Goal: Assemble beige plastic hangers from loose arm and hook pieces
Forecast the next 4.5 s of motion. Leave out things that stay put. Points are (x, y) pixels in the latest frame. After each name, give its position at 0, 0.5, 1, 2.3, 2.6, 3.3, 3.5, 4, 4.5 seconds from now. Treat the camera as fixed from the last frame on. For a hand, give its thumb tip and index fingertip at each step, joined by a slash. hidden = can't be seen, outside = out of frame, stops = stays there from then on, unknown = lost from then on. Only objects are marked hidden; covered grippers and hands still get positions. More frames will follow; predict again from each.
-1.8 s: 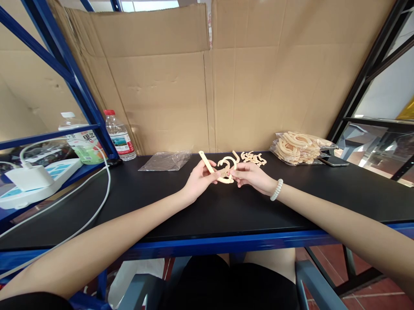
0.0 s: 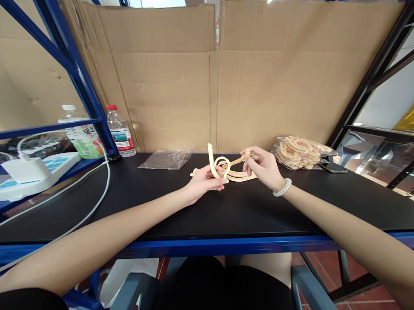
beige plastic hanger: (219, 174) (225, 179) (222, 180) (220, 179) (222, 181) (222, 178) (222, 176) (228, 169) (228, 177)
beige plastic hanger arm: (239, 160) (234, 156) (246, 145) (240, 163) (238, 167) (231, 163) (235, 161) (250, 168) (243, 181)
left hand: (229, 181)/(224, 172) (232, 190)/(227, 180) (231, 189)/(226, 183) (228, 185)/(224, 181) (228, 188)/(224, 183) (227, 184)/(221, 180) (229, 180)/(221, 177) (213, 162)/(209, 164) (206, 181)/(201, 180)
right hand: (245, 157)/(241, 157) (242, 159)/(243, 160) (240, 162)/(243, 161) (229, 181)/(229, 179) (228, 186)/(227, 182) (224, 185)/(227, 182) (222, 182)/(225, 177) (252, 172)/(252, 167) (252, 183)/(254, 179)

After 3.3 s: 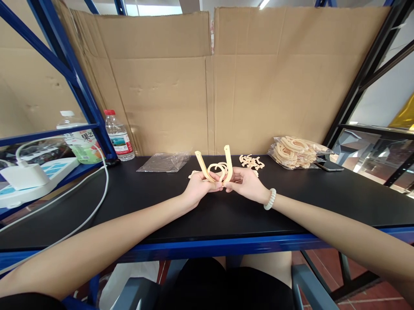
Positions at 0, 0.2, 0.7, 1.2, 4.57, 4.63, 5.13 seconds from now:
beige plastic hanger: (220, 180) (220, 178) (226, 171) (226, 179) (225, 174) stops
beige plastic hanger arm: (229, 164) (233, 163) (248, 170) (242, 182) hidden hidden hidden
left hand: (226, 185)/(219, 182) (227, 182)/(220, 179) (211, 165)/(207, 166) (204, 183)/(200, 182) (203, 149)/(207, 148) (204, 149)/(208, 148) (212, 149)/(216, 148)
right hand: (222, 187)/(225, 183) (220, 184)/(223, 178) (250, 173)/(249, 168) (250, 184)/(252, 180) unknown

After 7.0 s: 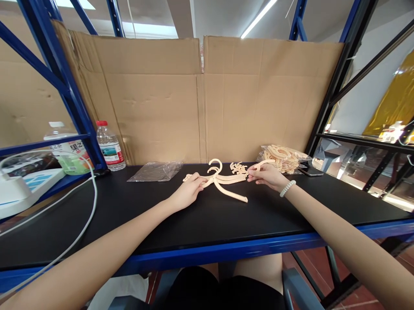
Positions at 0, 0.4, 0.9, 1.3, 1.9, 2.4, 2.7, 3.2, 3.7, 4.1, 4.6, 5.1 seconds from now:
beige plastic hanger: (214, 179) (211, 177) (213, 177) (214, 177) (214, 177) (213, 177) (213, 177) (214, 179) (214, 179) (214, 179) (208, 174) (207, 172)
small beige hanger end hook: (260, 164) (253, 170) (252, 172) (250, 169) (256, 169) (258, 168) (260, 166) (253, 170) (250, 170) (249, 168) (251, 163) (252, 163)
right hand: (247, 173)/(249, 173) (243, 179)/(245, 180) (243, 181)/(244, 183) (244, 183)/(244, 182) (247, 175)/(247, 176) (246, 175)/(250, 177) (249, 175)/(250, 174) (247, 182)/(246, 183) (245, 182)/(249, 184) (242, 181)/(248, 181) (241, 177)/(247, 176) (240, 176)/(247, 174)

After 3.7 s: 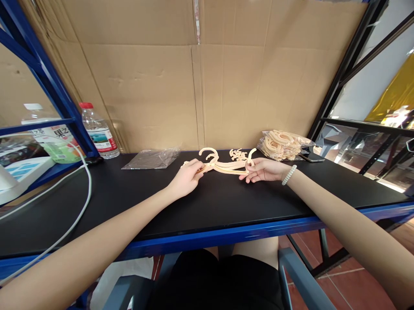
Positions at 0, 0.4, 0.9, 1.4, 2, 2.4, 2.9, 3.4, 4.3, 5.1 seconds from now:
beige plastic hanger: (212, 166) (212, 166) (205, 160) (205, 159) (200, 154) (213, 175) stops
small beige hanger end hook: (250, 157) (249, 154) (251, 149) (252, 149) (254, 149) (259, 172) hidden hidden (260, 173) (260, 173)
beige plastic hanger: hidden hidden hidden hidden (215, 167) (215, 167) (215, 166) (214, 159) stops
left hand: (200, 173)/(202, 176) (199, 173)/(200, 175) (198, 170)/(200, 175) (197, 170)/(199, 176) (194, 166)/(199, 165) (198, 180)/(200, 181) (211, 178)/(207, 164) (215, 168)/(205, 158) (193, 162)/(197, 161) (195, 162)/(197, 164)
right hand: (245, 169)/(249, 171) (241, 167)/(247, 167) (240, 163)/(247, 163) (239, 163)/(247, 161) (254, 147)/(254, 149) (260, 170)/(262, 170) (231, 174)/(228, 162) (218, 169)/(222, 157) (243, 161)/(249, 162) (256, 160)/(260, 163)

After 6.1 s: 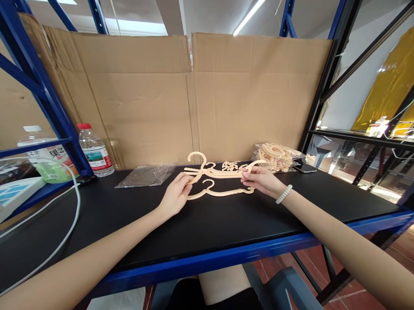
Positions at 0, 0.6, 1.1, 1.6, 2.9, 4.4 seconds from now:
beige plastic hanger: (202, 171) (204, 174) (205, 175) (207, 178) (203, 170) (208, 189)
small beige hanger end hook: (253, 164) (252, 164) (248, 167) (246, 170) (251, 160) (256, 187)
left hand: (191, 184)/(197, 185) (194, 185)/(192, 191) (194, 186)/(194, 190) (194, 187)/(195, 191) (192, 185)/(199, 185) (188, 201)/(189, 200)
right hand: (242, 174)/(243, 174) (245, 170)/(247, 173) (241, 177)/(245, 178) (240, 182)/(245, 181) (243, 171)/(242, 169) (257, 190)/(257, 189)

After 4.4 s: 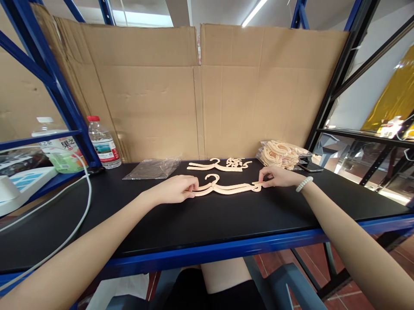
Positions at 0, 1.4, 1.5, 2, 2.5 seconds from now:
beige plastic hanger: (215, 167) (214, 161) (214, 161) (213, 162) (211, 153)
small beige hanger end hook: (247, 164) (244, 166) (245, 166) (250, 154) (245, 148)
left hand: (193, 194)/(194, 194) (196, 169)/(199, 169) (195, 168)/(200, 167) (196, 168)/(198, 169) (192, 162)/(197, 161)
right hand: (261, 187)/(262, 186) (246, 166)/(247, 169) (247, 165)/(247, 169) (251, 151)/(252, 154) (246, 154)/(250, 157)

